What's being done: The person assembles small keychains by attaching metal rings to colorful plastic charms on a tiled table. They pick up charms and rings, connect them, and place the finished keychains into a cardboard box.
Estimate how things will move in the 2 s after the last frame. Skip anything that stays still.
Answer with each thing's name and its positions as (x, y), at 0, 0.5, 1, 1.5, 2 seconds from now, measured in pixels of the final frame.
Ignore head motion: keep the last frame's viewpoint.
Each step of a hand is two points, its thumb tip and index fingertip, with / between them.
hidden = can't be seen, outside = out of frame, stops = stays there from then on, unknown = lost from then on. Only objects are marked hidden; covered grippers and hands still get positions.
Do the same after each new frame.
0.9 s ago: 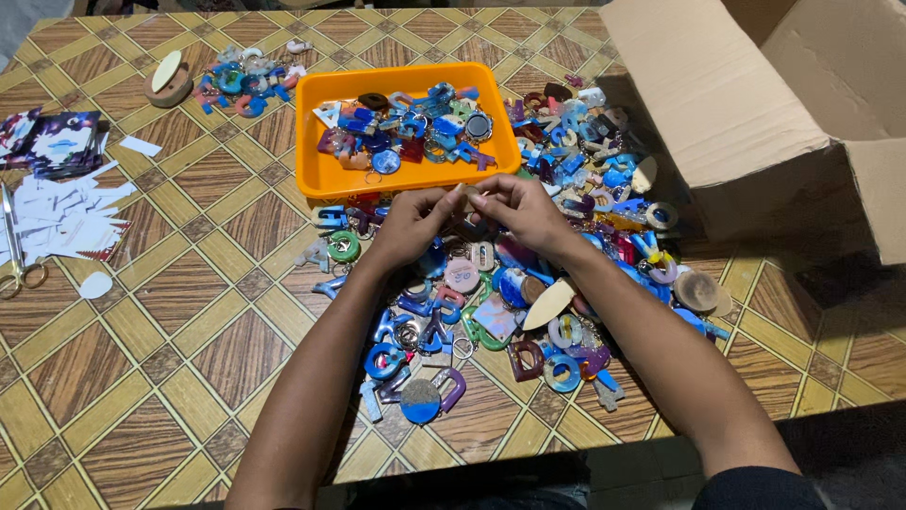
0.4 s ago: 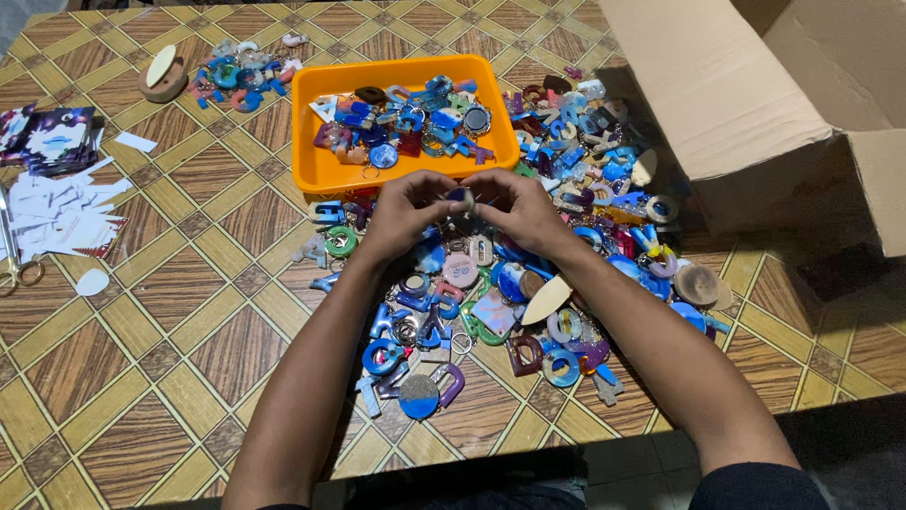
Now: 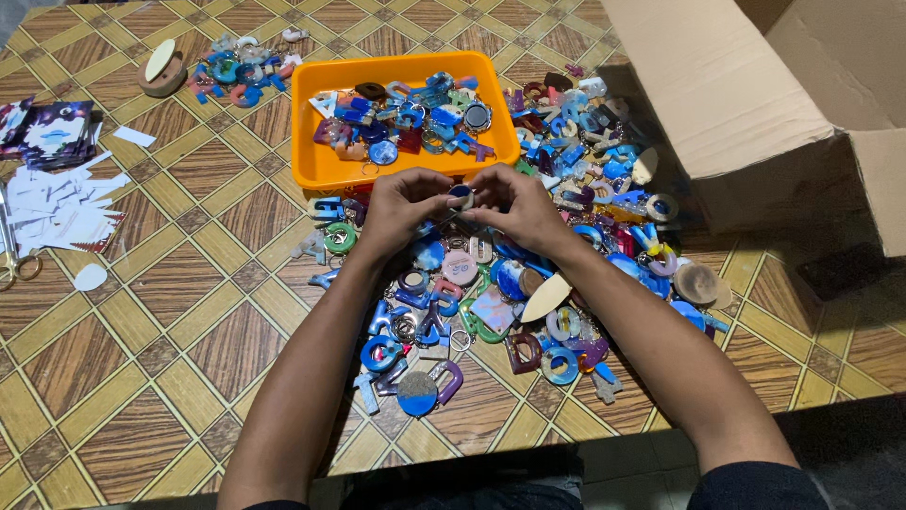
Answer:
small round blue keychain charm with metal ring: (460, 193) (471, 188) (474, 188) (472, 192) (477, 185)
left hand: (455, 203)/(455, 178) (473, 225)/(471, 164) (475, 230)/(478, 173) (471, 230)/(471, 174) (470, 224)/(476, 176)
right hand: (467, 217)/(466, 183) (469, 207)/(476, 169) (472, 212)/(477, 167) (466, 206)/(468, 174) (469, 205)/(469, 168)

